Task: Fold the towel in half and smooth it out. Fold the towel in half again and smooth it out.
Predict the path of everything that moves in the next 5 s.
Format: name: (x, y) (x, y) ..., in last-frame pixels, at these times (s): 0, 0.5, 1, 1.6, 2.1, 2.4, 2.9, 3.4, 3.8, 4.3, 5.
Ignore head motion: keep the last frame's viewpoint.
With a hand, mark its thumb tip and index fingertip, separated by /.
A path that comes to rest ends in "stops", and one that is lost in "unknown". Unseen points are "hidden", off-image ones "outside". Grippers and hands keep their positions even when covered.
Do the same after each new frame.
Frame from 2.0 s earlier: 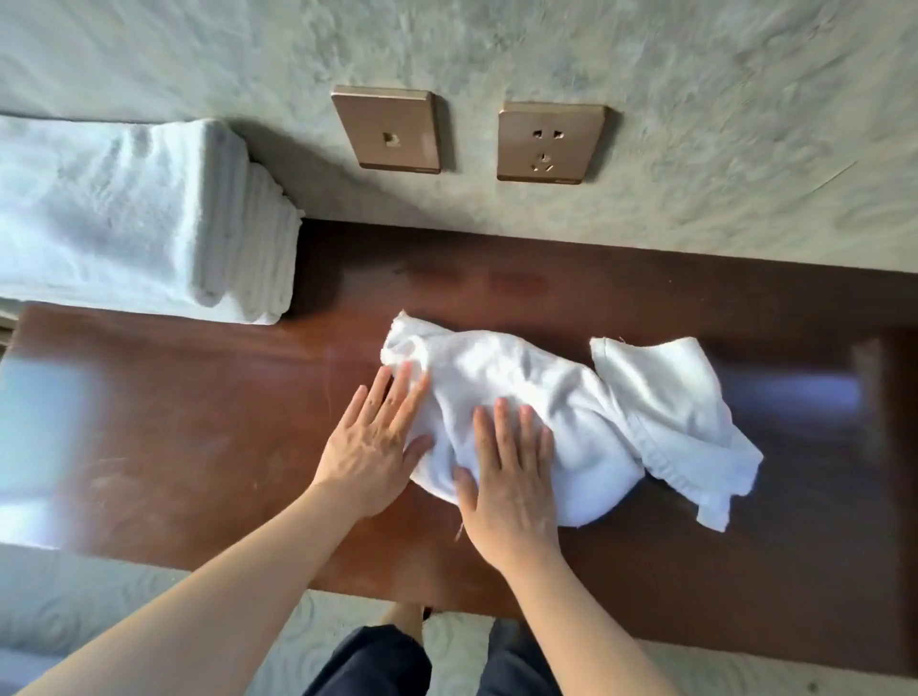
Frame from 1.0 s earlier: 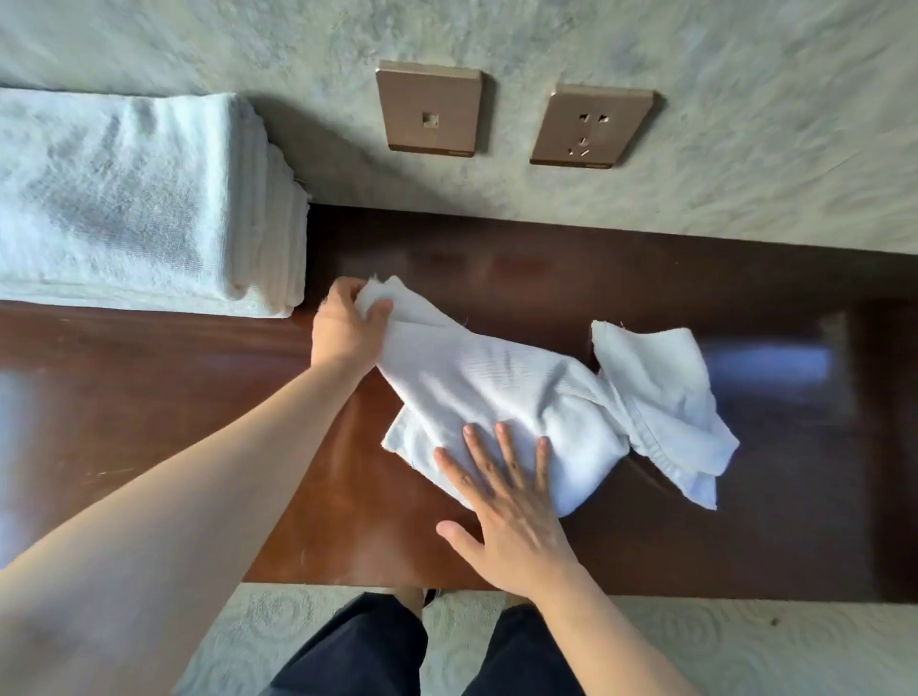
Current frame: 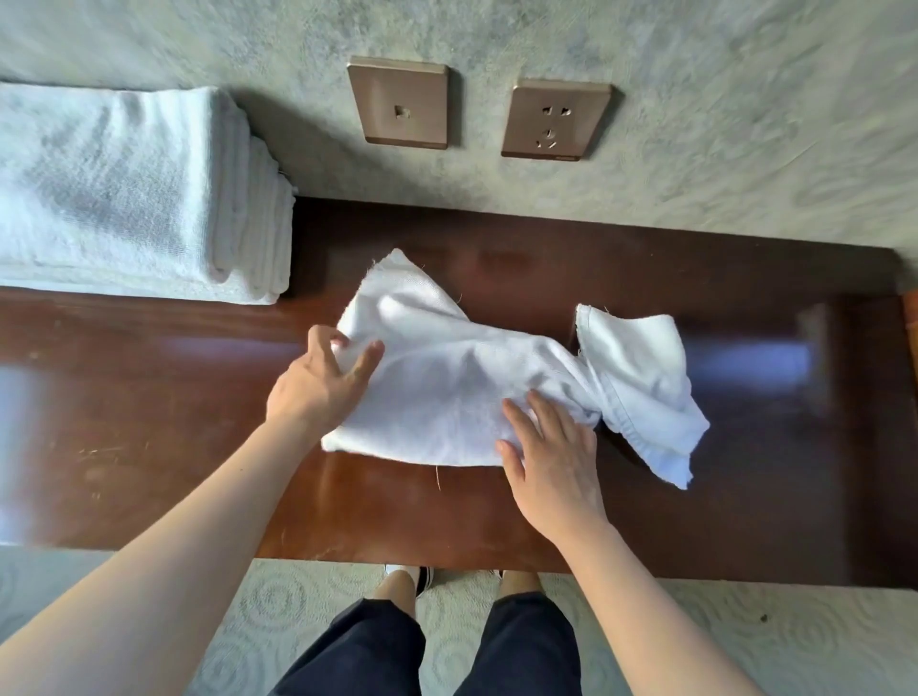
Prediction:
white hand towel: (516, 380) (510, 392) (502, 380) (513, 368) (619, 382) (626, 376) (619, 412) (599, 395) (605, 410) (620, 429) (627, 422)
left hand: (379, 345)/(341, 345) (392, 383)/(380, 348) (558, 469)/(573, 396) (726, 340)/(698, 302) (805, 282)/(781, 273) (826, 268)/(794, 248) (832, 292)/(811, 268) (772, 395)/(758, 350) (719, 464)/(715, 408) (566, 313)/(548, 273) (522, 373)/(499, 319)
right hand: (506, 439)/(511, 403) (524, 448)/(527, 419) (760, 352)/(742, 364) (760, 416)/(817, 376) (856, 422)/(801, 419) (889, 460)/(857, 463) (905, 471)/(885, 486) (807, 427)/(834, 392) (784, 396)/(827, 367) (701, 352)/(686, 313) (638, 335)/(648, 300)

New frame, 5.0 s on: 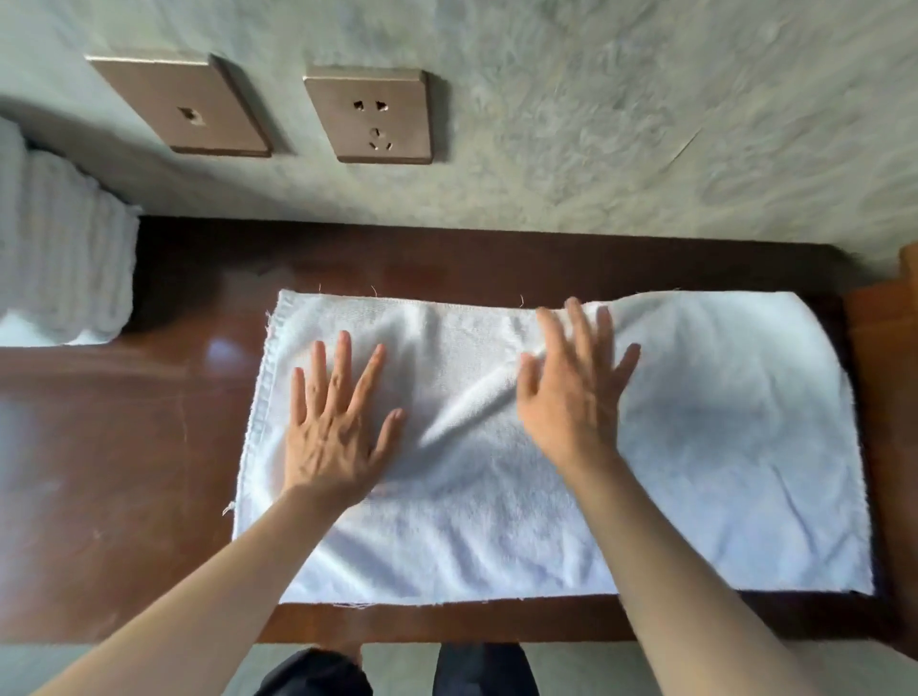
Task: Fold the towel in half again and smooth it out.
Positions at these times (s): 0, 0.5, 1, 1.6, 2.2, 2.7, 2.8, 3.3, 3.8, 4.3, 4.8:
white hand towel: (545, 452) (499, 428) (499, 428) (499, 428) (499, 428) (499, 428) (499, 428) (499, 428) (499, 428) (499, 428) (489, 432)
left hand: (398, 410)/(374, 348) (342, 417)/(327, 358) (262, 424)/(251, 364) (276, 456)/(271, 396) (326, 383)/(328, 329) (348, 361)/(351, 309) (359, 408)/(375, 356) (509, 444)/(508, 386) (513, 454)/(499, 388) stops
right hand: (531, 361)/(543, 320) (409, 450)/(444, 393) (353, 482)/(391, 418) (357, 484)/(392, 416) (355, 485)/(389, 417) (353, 481)/(383, 417) (356, 476)/(383, 419) (533, 435)/(545, 384) (601, 355)/(617, 314) (727, 335)/(763, 308) (725, 372)/(730, 334)

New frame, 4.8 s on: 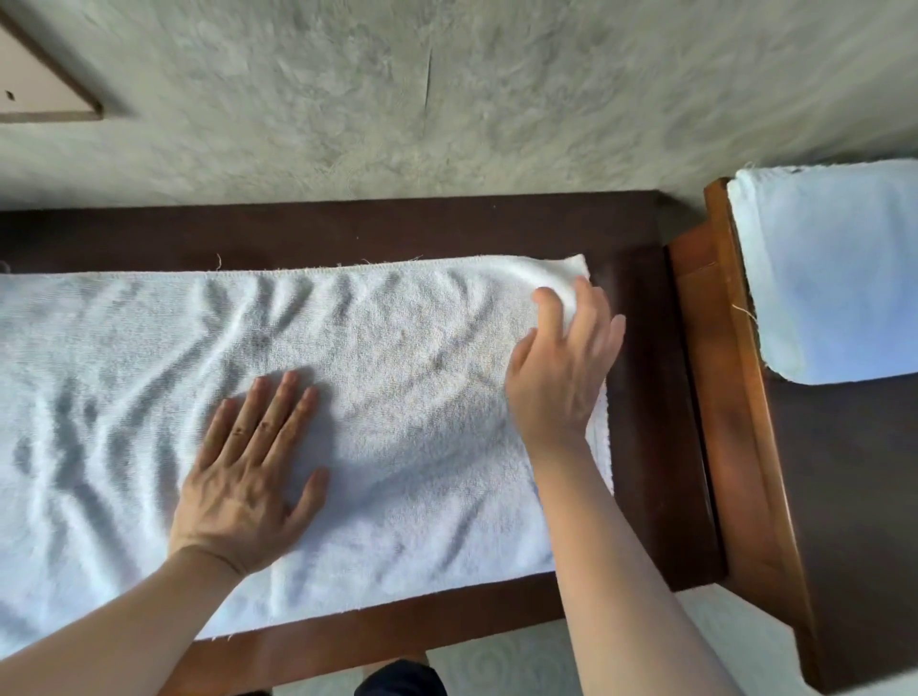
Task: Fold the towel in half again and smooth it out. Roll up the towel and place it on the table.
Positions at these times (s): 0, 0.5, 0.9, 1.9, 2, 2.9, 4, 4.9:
white hand towel: (280, 445) (256, 442) (256, 442) (326, 431) (326, 413) outside (39, 476) (104, 451)
left hand: (320, 465)/(304, 386) (324, 465)/(306, 384) (324, 467)/(305, 385) (631, 324)/(575, 295) (637, 334)/(564, 278) outside outside (79, 473)/(43, 387)
right hand: (546, 339)/(547, 297) (398, 436)/(422, 365) (447, 486)/(469, 424) (565, 520)/(562, 514) (515, 539)/(519, 518) outside (102, 459)/(109, 402) (177, 313)/(210, 252)

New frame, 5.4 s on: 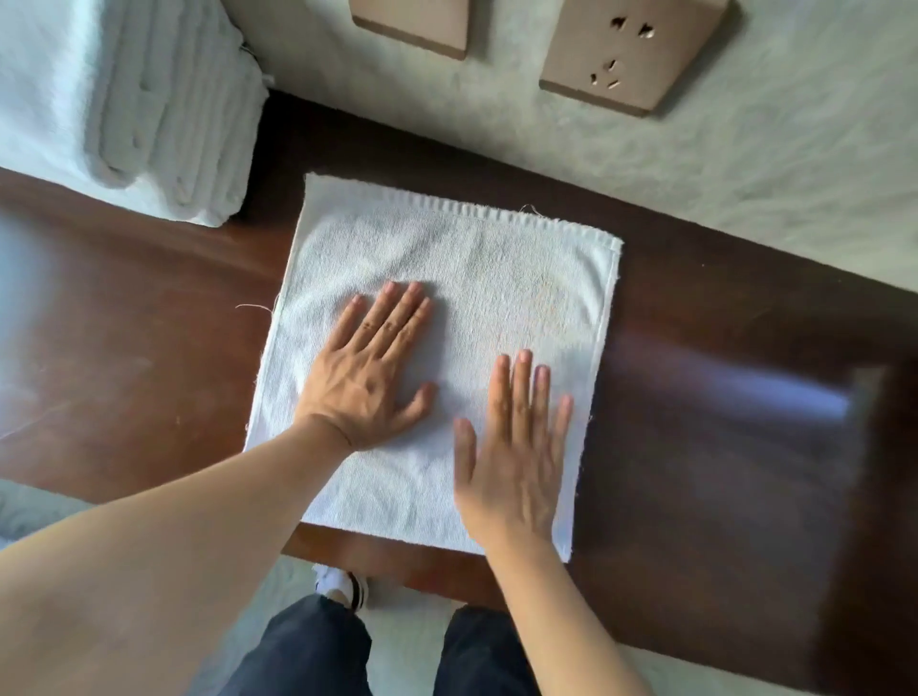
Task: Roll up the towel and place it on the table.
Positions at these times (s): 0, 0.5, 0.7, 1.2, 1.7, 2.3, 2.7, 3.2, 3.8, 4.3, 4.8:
white hand towel: (438, 362) (438, 362) (438, 362) (438, 362) (438, 362) (430, 381) (437, 357) (466, 299) (464, 295) (382, 281) outside
left hand: (430, 379)/(418, 298) (425, 404)/(435, 340) (396, 475)/(409, 411) (423, 291)/(419, 221) (384, 476)/(402, 410) (298, 472)/(301, 446) (293, 326)/(282, 332) (377, 172)/(354, 143) (320, 224)/(284, 218) (191, 127)/(175, 173) outside
right hand: (466, 414)/(510, 359) (443, 459)/(481, 397) (448, 460)/(482, 398) (440, 461)/(480, 396) (445, 457)/(481, 395) (422, 488)/(448, 450) (552, 457)/(560, 453) (615, 261)/(639, 244) (573, 325)/(621, 318) (523, 307)/(566, 303) outside

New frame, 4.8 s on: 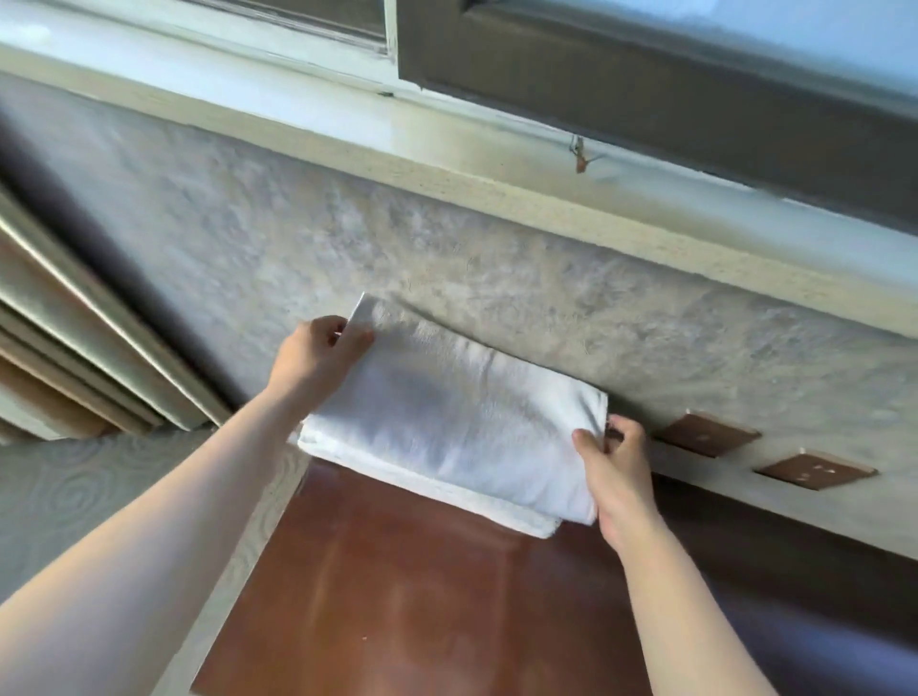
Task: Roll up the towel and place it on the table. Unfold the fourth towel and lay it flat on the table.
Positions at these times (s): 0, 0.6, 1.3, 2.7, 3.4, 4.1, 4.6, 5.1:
left hand: (371, 326)/(357, 346) (415, 394)/(415, 352) (442, 405)/(426, 359) unknown
right hand: (578, 430)/(602, 415) (478, 429)/(504, 389) (478, 437)/(503, 387) unknown

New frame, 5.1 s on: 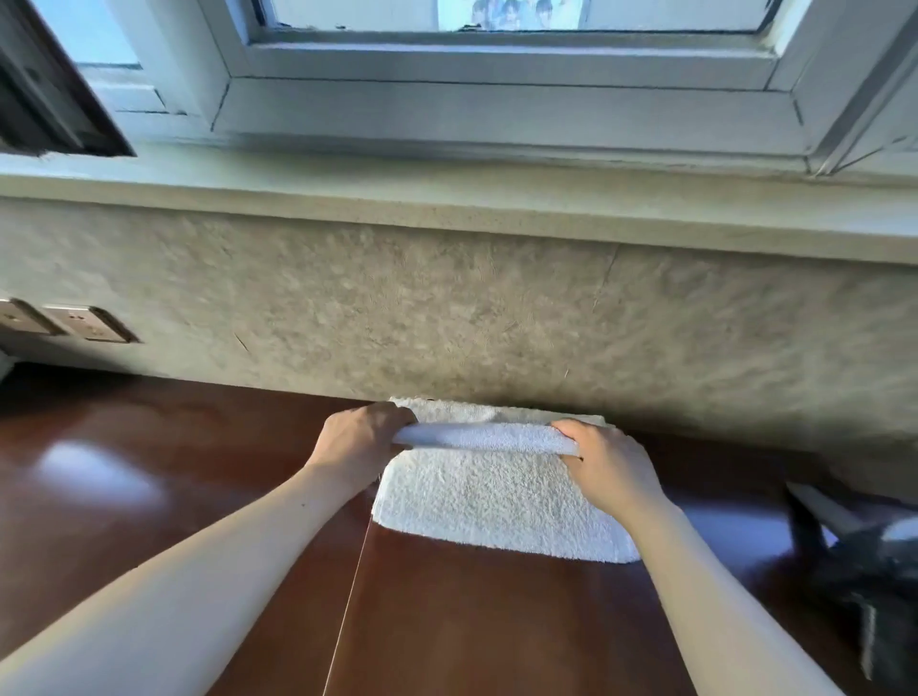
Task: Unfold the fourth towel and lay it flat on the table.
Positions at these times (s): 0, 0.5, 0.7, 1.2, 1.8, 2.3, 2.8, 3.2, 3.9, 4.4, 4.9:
white hand towel: (485, 433) (213, 401) outside outside outside outside outside outside outside outside outside
left hand: (405, 435)/(416, 419) (48, 426)/(50, 407) outside outside outside outside outside outside outside outside outside
right hand: (558, 445)/(549, 417) (283, 393)/(271, 368) outside outside outside outside outside outside outside outside outside

